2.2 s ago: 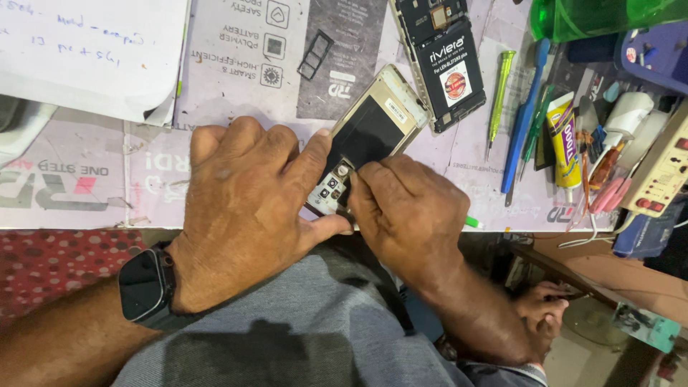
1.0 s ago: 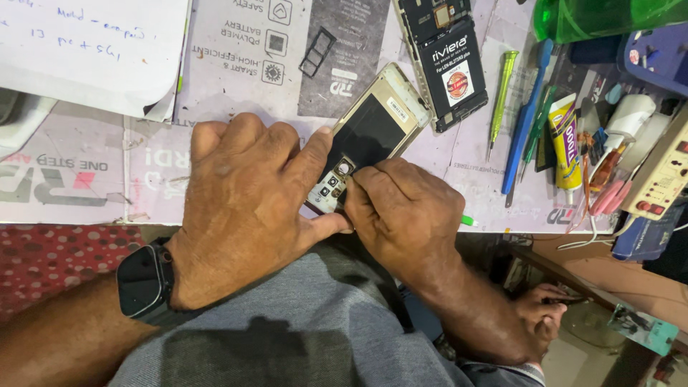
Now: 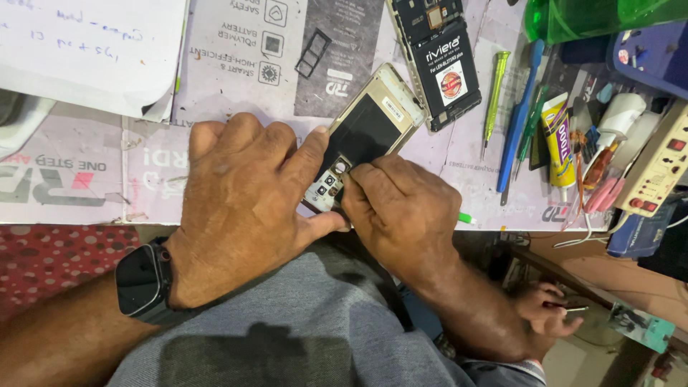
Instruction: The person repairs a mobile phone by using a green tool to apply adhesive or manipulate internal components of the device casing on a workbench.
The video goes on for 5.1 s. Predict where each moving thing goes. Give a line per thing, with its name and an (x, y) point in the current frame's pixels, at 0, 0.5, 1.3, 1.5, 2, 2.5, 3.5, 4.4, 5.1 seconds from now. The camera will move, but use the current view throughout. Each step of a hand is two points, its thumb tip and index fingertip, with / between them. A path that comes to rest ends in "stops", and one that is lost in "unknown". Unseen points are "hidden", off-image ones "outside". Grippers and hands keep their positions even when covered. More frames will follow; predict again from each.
green utility knife: (464, 217) (465, 216) (464, 218) (467, 218) (467, 218) (463, 214) (466, 219) (465, 217) (475, 199)

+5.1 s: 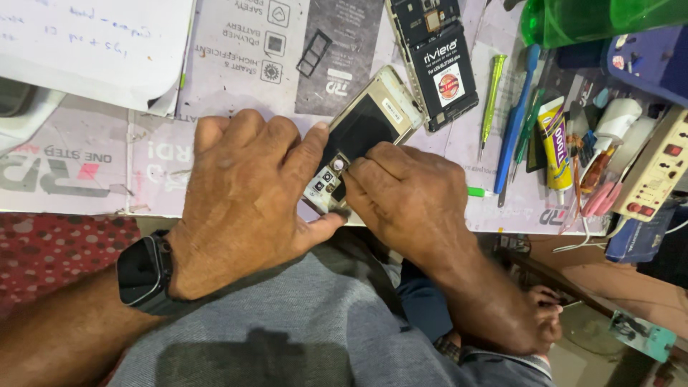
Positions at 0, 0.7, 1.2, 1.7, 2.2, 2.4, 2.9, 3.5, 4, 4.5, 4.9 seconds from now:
gold phone back casing: (361, 137) (362, 136) (361, 135) (356, 159) (355, 176) (352, 178) (347, 183) stops
green utility knife: (474, 191) (470, 198) (473, 192) (486, 197) (480, 210) (474, 204) (471, 200) (469, 193) stops
left hand: (338, 225)/(321, 126) (338, 224)/(319, 127) (335, 220)/(320, 127) (320, 224)/(320, 129) (308, 218)/(332, 138) (312, 219)/(333, 127) (310, 219)/(327, 141) (312, 218)/(326, 143) (312, 221)/(324, 145) stops
right hand: (344, 179)/(356, 171) (344, 176)/(355, 170) (347, 180)/(358, 173) (359, 183)/(367, 174) (361, 185)/(369, 176) (355, 185)/(364, 178) (352, 183)/(361, 176) (349, 180)/(359, 176) (345, 191)/(356, 181) (347, 180)/(357, 175) (345, 194)/(355, 183)

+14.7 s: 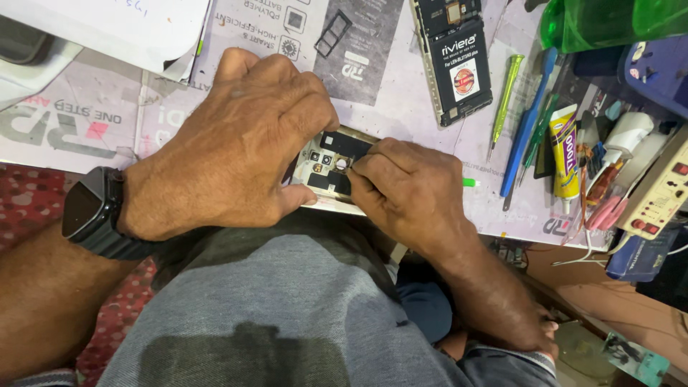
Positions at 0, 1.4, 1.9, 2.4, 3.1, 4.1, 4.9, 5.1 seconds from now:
gold phone back casing: (348, 163) (355, 168) (334, 164) (327, 163) (359, 172) (360, 137) (369, 131) (369, 131)
green utility knife: (469, 182) (395, 186) (354, 197) (390, 189) (484, 193) (411, 183) (417, 162) (420, 167)
left hand: (312, 196)/(328, 131) (309, 197)/(324, 130) (313, 196)/(325, 130) (307, 197)/(321, 134) (303, 193)/(324, 125) (342, 202)/(306, 131) outside/(349, 338) outside/(356, 332)
right hand: (352, 171)/(363, 171) (358, 185)/(373, 168) (357, 177)/(338, 165) (330, 190)/(339, 167) (448, 182)/(470, 178) (394, 186)/(406, 160) (391, 152)/(415, 125) (397, 160)/(420, 127)

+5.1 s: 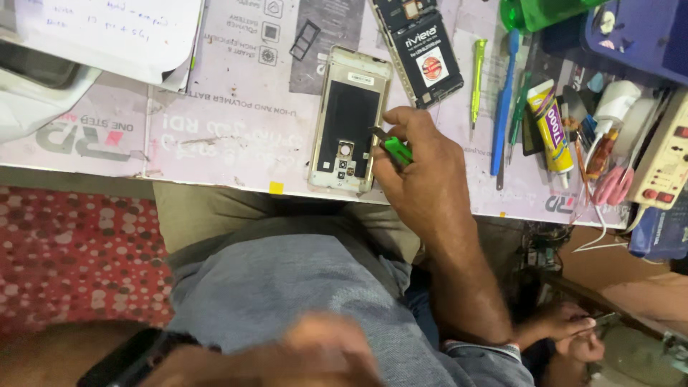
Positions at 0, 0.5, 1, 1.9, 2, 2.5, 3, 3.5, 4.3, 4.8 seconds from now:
gold phone back casing: (349, 121) (346, 117) (358, 148) (336, 137) (333, 135) (329, 148) (333, 163) stops
green utility knife: (398, 151) (412, 134) (411, 153) (389, 120) (406, 118) (442, 220) (478, 267) (485, 230) (435, 221) (432, 212)
left hand: (341, 339)/(343, 282) (330, 193)/(317, 129) (303, 211)/(305, 178) (322, 181)/(336, 93) (317, 201)/(343, 118) (311, 188)/(348, 110) (305, 192)/(348, 126) (308, 195)/(351, 126) (308, 195)/(346, 124) (309, 195)/(350, 129)
right hand: (378, 148)/(391, 115) (402, 138)/(405, 114) (394, 157)/(405, 124) (369, 126)/(380, 103) (389, 127)/(397, 97) (451, 195)/(441, 160) (451, 230)/(446, 190) (445, 204)/(448, 183) (399, 207)/(413, 179) (392, 196)/(399, 179)

